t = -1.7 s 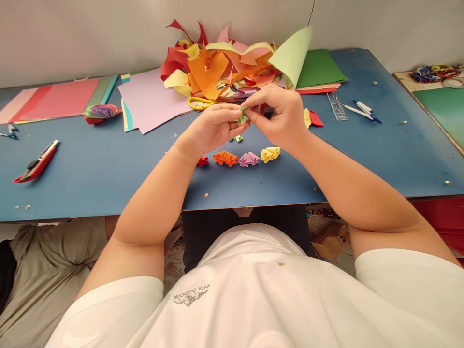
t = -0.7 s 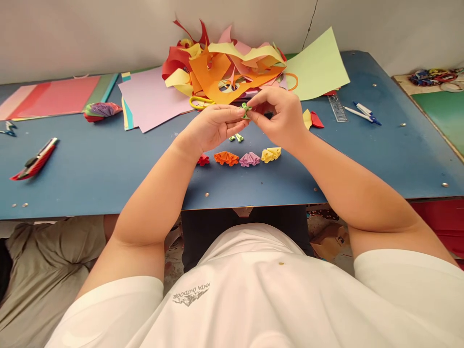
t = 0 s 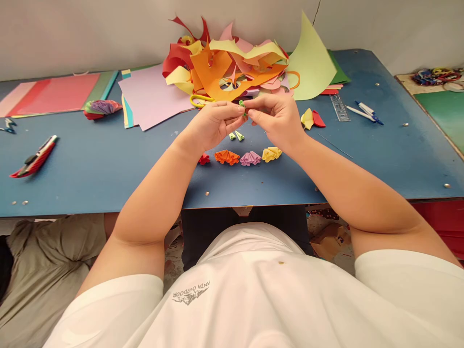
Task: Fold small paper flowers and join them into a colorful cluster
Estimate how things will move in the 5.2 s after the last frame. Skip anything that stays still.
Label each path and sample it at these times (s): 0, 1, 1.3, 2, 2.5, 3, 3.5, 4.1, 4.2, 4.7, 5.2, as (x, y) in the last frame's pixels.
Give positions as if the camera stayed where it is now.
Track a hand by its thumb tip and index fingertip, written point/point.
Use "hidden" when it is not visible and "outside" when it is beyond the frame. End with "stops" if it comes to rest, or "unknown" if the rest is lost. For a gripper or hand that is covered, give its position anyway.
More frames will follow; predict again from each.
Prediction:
green folded paper cluster: (242, 106) (238, 108) (237, 110) (246, 121) (244, 117) (245, 113) (243, 107) (240, 108) stops
small green folded paper unit: (239, 136) (239, 135) (248, 135) (249, 119) hidden hidden hidden hidden hidden hidden hidden
left hand: (246, 109)/(235, 111) (241, 95)/(234, 108) (238, 98)/(233, 110) (253, 111)/(239, 114) (250, 110)/(244, 113) (255, 126)/(247, 116) (257, 122)/(245, 111) (249, 115)/(237, 109) (250, 117)/(236, 110) (254, 115)/(239, 111) (258, 119)/(241, 114)
right hand: (236, 109)/(238, 113) (249, 137)/(236, 141) (257, 137)/(243, 139) (247, 127)/(245, 125) (242, 120)/(241, 115) (240, 116)/(244, 115) (237, 110)/(244, 110) (232, 112)/(244, 108) (231, 114)/(245, 109) (234, 109)/(245, 102) (245, 118)/(247, 109)

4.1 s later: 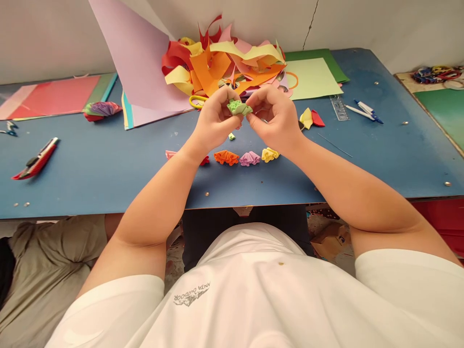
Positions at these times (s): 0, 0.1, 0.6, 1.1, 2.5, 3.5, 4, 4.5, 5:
green folded paper cluster: (239, 108) (239, 109) (240, 109) (239, 111) (245, 112) (243, 121) (242, 123) (246, 120) (244, 117)
left hand: (248, 115)/(236, 109) (249, 117)/(235, 110) (252, 115)/(238, 111) (256, 119)/(240, 114) (254, 117)/(242, 114) (248, 110)/(245, 114) (247, 114)/(243, 119) (249, 112)/(245, 115) (247, 106)/(241, 109)
right hand: (231, 112)/(242, 108) (229, 114)/(244, 109) (233, 110)/(243, 103) (244, 118)/(246, 109) (242, 110)/(243, 112) (243, 112)/(242, 112) (243, 117)/(236, 116) (243, 113)/(242, 117) (242, 111)/(242, 116)

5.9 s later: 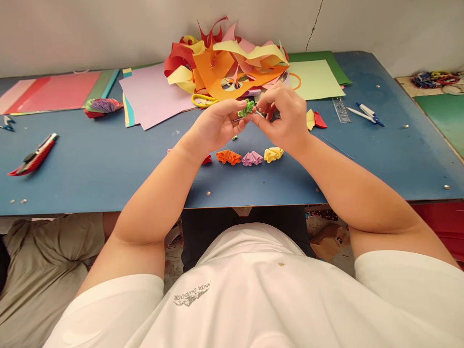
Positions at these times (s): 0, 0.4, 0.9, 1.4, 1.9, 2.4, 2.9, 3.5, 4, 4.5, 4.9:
green folded paper cluster: (247, 108) (251, 119) (250, 121) (248, 124) (247, 116) (247, 116) (244, 114) (243, 112) stops
left hand: (249, 99)/(245, 102) (255, 116)/(245, 120) (251, 118)/(240, 121) (250, 118)/(242, 123) (248, 108)/(248, 112) (249, 106)/(245, 109) (251, 125)/(242, 114) (249, 124)/(240, 111) (250, 121)/(239, 112) (251, 118)/(236, 116) (250, 120)/(244, 115)
right hand: (243, 114)/(249, 111) (240, 132)/(254, 123) (238, 136)/(257, 120) (238, 133)/(252, 121) (244, 116)/(244, 116) (239, 117)/(249, 118) (235, 118)/(249, 117) (237, 111)/(249, 107) (235, 116)/(248, 109) (238, 116)/(248, 110) (240, 111)/(247, 109)

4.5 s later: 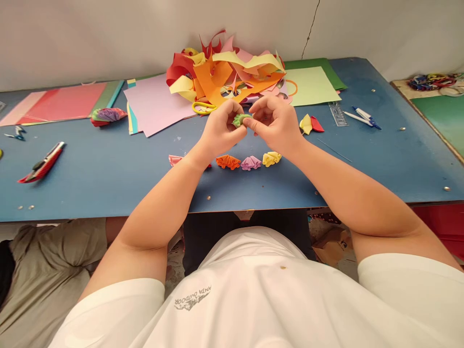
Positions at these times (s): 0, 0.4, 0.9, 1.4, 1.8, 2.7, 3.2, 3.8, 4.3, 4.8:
green folded paper cluster: (241, 120) (240, 118) (237, 120) (240, 117) (250, 119) (239, 121) (239, 125) (242, 120) (232, 112) (227, 105)
left hand: (250, 124)/(235, 122) (249, 126)/(243, 121) (243, 127)/(233, 126) (252, 120)/(239, 122) (255, 111)/(242, 116) (242, 113)/(231, 118) (248, 121)/(238, 121) (247, 118)/(237, 118) (237, 112)/(233, 107) (227, 105)/(228, 102)
right hand: (237, 122)/(247, 117) (239, 118)/(246, 116) (243, 120)/(243, 118) (250, 118)/(242, 116) (260, 114)/(245, 117) (249, 118)/(236, 123) (242, 123)/(237, 124) (241, 119)/(239, 123) (245, 136)/(229, 143) (246, 140)/(237, 146)

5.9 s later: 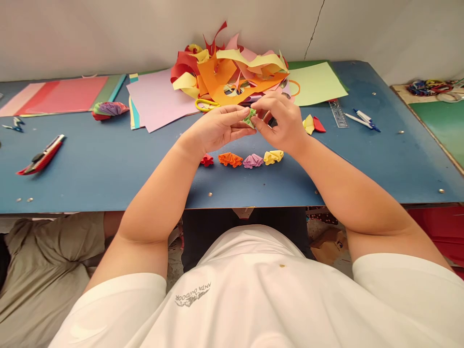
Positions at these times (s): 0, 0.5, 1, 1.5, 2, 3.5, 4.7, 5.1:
green folded paper cluster: (249, 119) (247, 116) (247, 111) (246, 105) (243, 104) (242, 104) (247, 116) (248, 123)
left hand: (254, 105)/(252, 115) (261, 124)/(250, 119) (264, 126)/(250, 115) (257, 115)/(242, 113) (254, 112)/(241, 110) (256, 112)/(239, 107) (251, 110)/(246, 115) (253, 116)/(245, 119)
right hand: (252, 119)/(242, 112) (247, 115)/(248, 117) (248, 112)/(247, 115) (245, 110)/(250, 106) (248, 115)/(248, 106) (248, 115)/(247, 112) (253, 109)/(244, 110) (246, 113)/(246, 113)

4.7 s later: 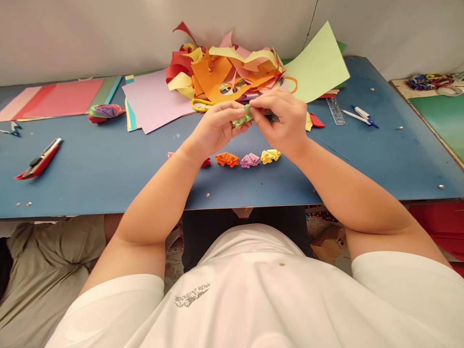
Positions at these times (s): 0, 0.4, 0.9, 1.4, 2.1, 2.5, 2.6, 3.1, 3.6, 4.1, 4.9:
green folded paper cluster: (243, 116) (243, 122) (243, 124) (240, 125) (242, 119) (243, 123) stops
right hand: (249, 109)/(240, 110) (241, 112)/(242, 112) (241, 115)/(241, 115) (240, 121)/(236, 120) (235, 116)/(239, 115) (234, 127)/(238, 119) (235, 126)/(240, 114) (245, 119)/(240, 116) (241, 123)/(241, 120) (246, 120)/(239, 123) (245, 116)/(241, 121)

